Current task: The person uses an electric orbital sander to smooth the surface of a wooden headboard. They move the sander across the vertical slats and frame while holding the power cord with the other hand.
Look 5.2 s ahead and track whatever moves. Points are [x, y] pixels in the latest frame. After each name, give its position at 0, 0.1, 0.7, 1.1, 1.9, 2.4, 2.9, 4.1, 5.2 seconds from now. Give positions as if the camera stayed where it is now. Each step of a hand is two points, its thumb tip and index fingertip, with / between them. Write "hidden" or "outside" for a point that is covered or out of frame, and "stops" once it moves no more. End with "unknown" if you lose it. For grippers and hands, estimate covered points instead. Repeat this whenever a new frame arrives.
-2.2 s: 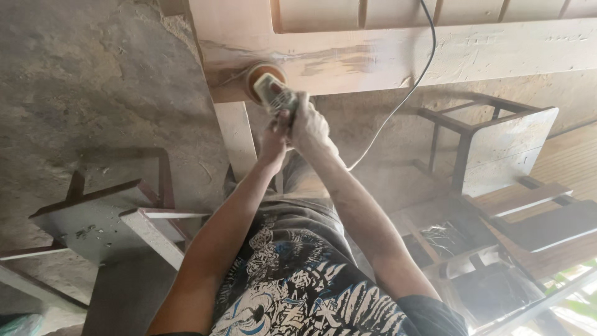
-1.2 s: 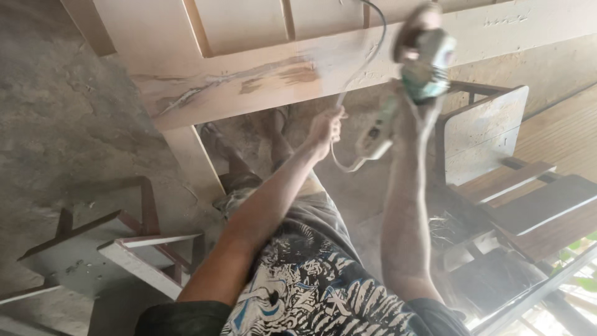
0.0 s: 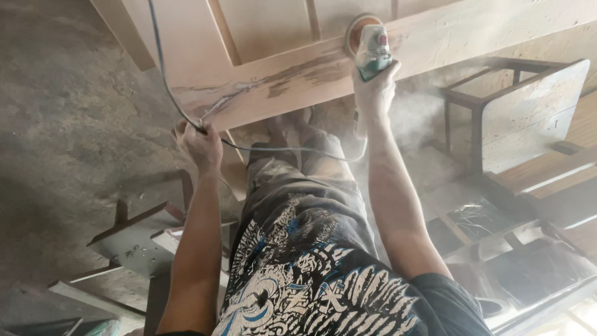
green electric sander: [373, 56] [345, 64] [375, 67] [354, 84] [388, 75] [393, 97] [423, 88] [430, 89] [426, 77]
grey power cord: [194, 125] [194, 122] [216, 106] [218, 104] [222, 102] [258, 85] [265, 103] [304, 113] [311, 117]
left hand: [203, 125]/[203, 128] [198, 115]/[199, 120] [222, 103]/[208, 81] [220, 99]/[207, 78] [229, 91]/[218, 74] [260, 90]/[260, 66] [269, 95]/[265, 61] [309, 122]/[310, 95] [313, 127]/[317, 97]
right hand: [352, 70]/[385, 62] [329, 78]/[364, 65] [362, 83]/[396, 70] [340, 96]/[374, 88] [368, 89]/[413, 78] [376, 112]/[418, 101] [398, 96]/[444, 93] [433, 98]/[442, 95] [414, 89]/[436, 80]

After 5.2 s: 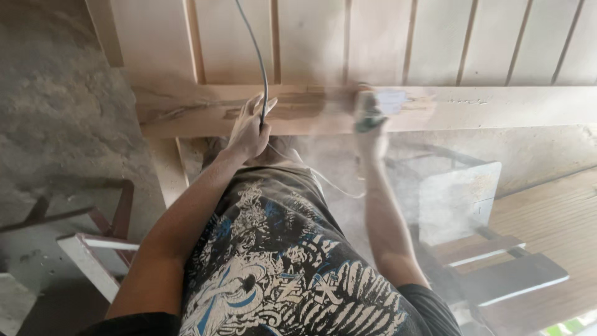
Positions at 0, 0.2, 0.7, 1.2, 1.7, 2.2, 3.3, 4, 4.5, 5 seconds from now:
green electric sander: [368, 114] [314, 114] [380, 108] [355, 114] [379, 112] [413, 119] [425, 107] [324, 129] [408, 143] [386, 126]
grey power cord: [263, 117] [261, 118] [256, 121] [265, 119] [267, 122] [273, 119] [277, 121] [279, 111] [286, 126] [285, 120]
left hand: [264, 127]/[272, 99] [260, 125]/[271, 96] [259, 128]/[269, 105] [265, 122]/[278, 97] [271, 125]/[282, 102] [276, 126]/[286, 104] [282, 125]/[288, 113] [284, 114]/[297, 100] [287, 132]/[296, 104] [287, 123]/[297, 96]
right hand: [358, 121]/[376, 119] [309, 126]/[327, 117] [370, 120]/[394, 116] [343, 125]/[374, 119] [369, 120]/[393, 117] [399, 127]/[423, 128] [407, 116]/[428, 119] [323, 141]/[340, 131] [394, 147]/[415, 150] [376, 132]/[399, 134]

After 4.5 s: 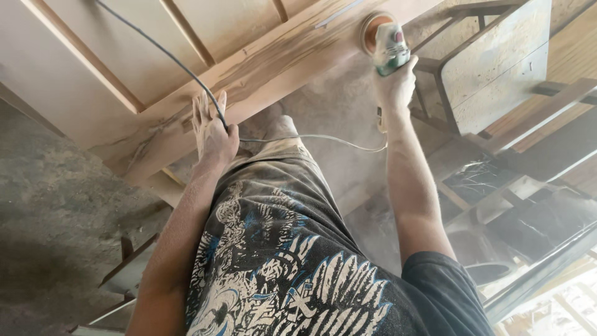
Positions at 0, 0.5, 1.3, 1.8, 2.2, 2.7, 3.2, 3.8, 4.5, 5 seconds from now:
green electric sander: [390, 51] [346, 50] [417, 37] [410, 38] [391, 30] outside [411, 15] [412, 1] outside [337, 47]
grey power cord: [224, 123] [217, 120] [260, 66] [273, 60] [274, 61] [274, 61] [282, 58] [259, 85] stops
left hand: [229, 127]/[220, 94] [222, 120]/[212, 88] [262, 67]/[267, 59] [277, 68]/[280, 62] [279, 65]/[281, 60] [279, 65]/[281, 61] [286, 65]/[289, 62] [272, 76]/[276, 85] [264, 84]/[267, 83] [268, 81]/[267, 88]
right hand: [375, 66]/[403, 56] [338, 65]/[369, 51] [402, 49]/[438, 37] [401, 52]/[429, 42] [386, 48]/[411, 28] [430, 21]/[465, 5] [400, 32]/[433, 17] [405, 29]/[434, 6] [428, 4]/outside [346, 65]/[363, 44]

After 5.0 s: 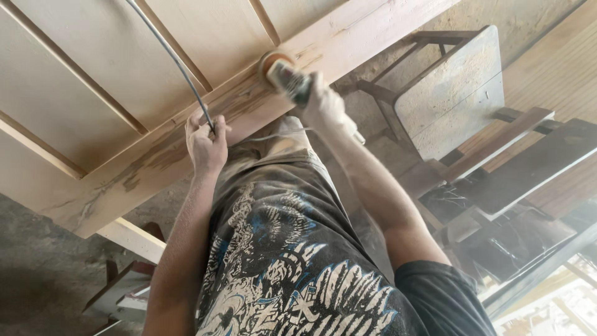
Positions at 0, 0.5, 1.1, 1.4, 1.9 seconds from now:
green electric sander: [291, 82] [374, 50] [286, 81] [320, 51] [383, 34]
grey power cord: [212, 126] [222, 139] [208, 130] stops
left hand: [223, 122]/[224, 127] [227, 139]/[217, 108] [216, 128]/[221, 126] [220, 133]/[223, 136] [221, 131]/[227, 136]
right hand: [302, 98]/[316, 79] [370, 72]/[398, 50] [295, 95]/[312, 74] [318, 64]/[343, 52] [366, 53]/[402, 39]

